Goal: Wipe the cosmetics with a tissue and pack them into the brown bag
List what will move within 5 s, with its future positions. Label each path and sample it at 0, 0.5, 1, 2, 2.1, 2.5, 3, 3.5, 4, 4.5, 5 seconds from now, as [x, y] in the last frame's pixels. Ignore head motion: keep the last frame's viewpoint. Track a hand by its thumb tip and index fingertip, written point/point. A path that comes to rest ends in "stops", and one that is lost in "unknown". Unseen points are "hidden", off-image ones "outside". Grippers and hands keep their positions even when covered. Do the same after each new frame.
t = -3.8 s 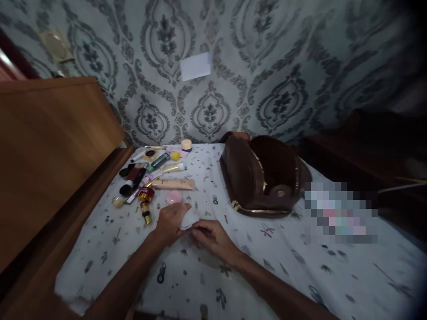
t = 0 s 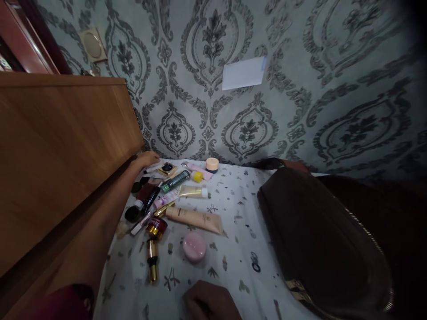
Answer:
white tissue: hidden hidden hidden [200, 317] outside outside outside [229, 315] outside [214, 303] outside
round jar with white lid and pink base: [153, 166] hidden hidden outside outside outside outside outside outside outside outside

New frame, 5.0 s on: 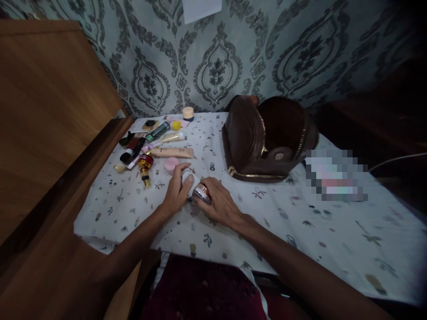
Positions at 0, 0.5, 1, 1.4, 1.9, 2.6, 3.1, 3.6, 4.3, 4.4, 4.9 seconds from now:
white tissue: [188, 178] [190, 195] [189, 188] [196, 189] [198, 194] [199, 191] [198, 185] [203, 193] [202, 189] [204, 192] [203, 187]
round jar with white lid and pink base: [202, 194] [202, 192] [204, 190] [208, 189] [212, 187] [212, 186] [212, 182] [218, 184] stops
left hand: [190, 175]/[191, 167] [192, 179]/[194, 185] [189, 177]/[195, 175] [195, 180]/[204, 176] [196, 184]/[200, 181] [199, 186]/[203, 185] [195, 182]/[198, 179] [202, 191]/[203, 193] [199, 188]/[203, 187] [201, 190]/[204, 191] [199, 186]/[201, 183]
right hand: [196, 196]/[198, 191] [198, 194]/[199, 191] [198, 194]/[197, 186] [203, 193]/[202, 185] [209, 193]/[204, 185] [205, 191]/[203, 178] [205, 184]/[203, 176] [209, 189]/[206, 178] [209, 189]/[205, 174] [210, 190]/[206, 177] [208, 188]/[208, 176]

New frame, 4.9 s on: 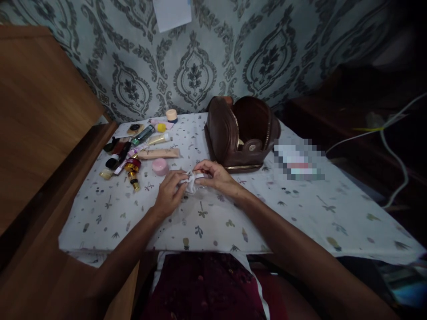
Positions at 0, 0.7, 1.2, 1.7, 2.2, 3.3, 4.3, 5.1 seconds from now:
white tissue: [190, 182] [190, 184] [192, 188] [191, 185] [189, 185] [192, 187] [202, 187] [179, 188]
round jar with white lid and pink base: [202, 176] [200, 178] [205, 175] [202, 177] [198, 180] [201, 177] hidden [197, 191]
left hand: [185, 182]/[188, 179] [185, 182]/[188, 179] [189, 186]/[191, 187] [189, 185]/[191, 184] [186, 183]/[188, 180] [191, 187]/[192, 188] [203, 185]/[208, 185] [180, 187]/[182, 183]
right hand: [194, 183]/[194, 171] [194, 182]/[192, 173] [196, 181]/[194, 174] [195, 179]/[193, 173] [193, 178]/[191, 174] [197, 170]/[193, 166] [195, 196]/[197, 152] [191, 172]/[197, 190]

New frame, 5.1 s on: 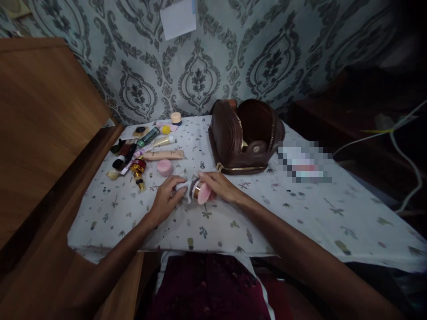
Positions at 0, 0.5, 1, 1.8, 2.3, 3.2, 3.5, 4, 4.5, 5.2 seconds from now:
white tissue: [184, 188] [179, 187] [195, 185] [179, 188] [191, 182] [193, 191] [193, 177] [195, 173] [201, 181] [202, 186]
round jar with white lid and pink base: [202, 191] [195, 191] [198, 193] [194, 187] [197, 182] [201, 171] [209, 166] [211, 159] [221, 148] hidden
left hand: [185, 188]/[186, 183] [179, 183]/[180, 181] [197, 184]/[202, 185] [179, 187]/[180, 181] [186, 189]/[195, 183] [190, 179]/[189, 176] [190, 168]/[188, 165] [191, 162]/[191, 160] [194, 172]/[197, 168] [196, 175]/[196, 172]
right hand: [196, 172]/[202, 191] [195, 179]/[201, 186] [197, 206]/[198, 187] [192, 199]/[192, 181] [195, 182]/[192, 176] [196, 185]/[200, 157] [198, 179]/[208, 156] [205, 174]/[214, 148] [215, 161]/[224, 133] [254, 120]/[243, 108]

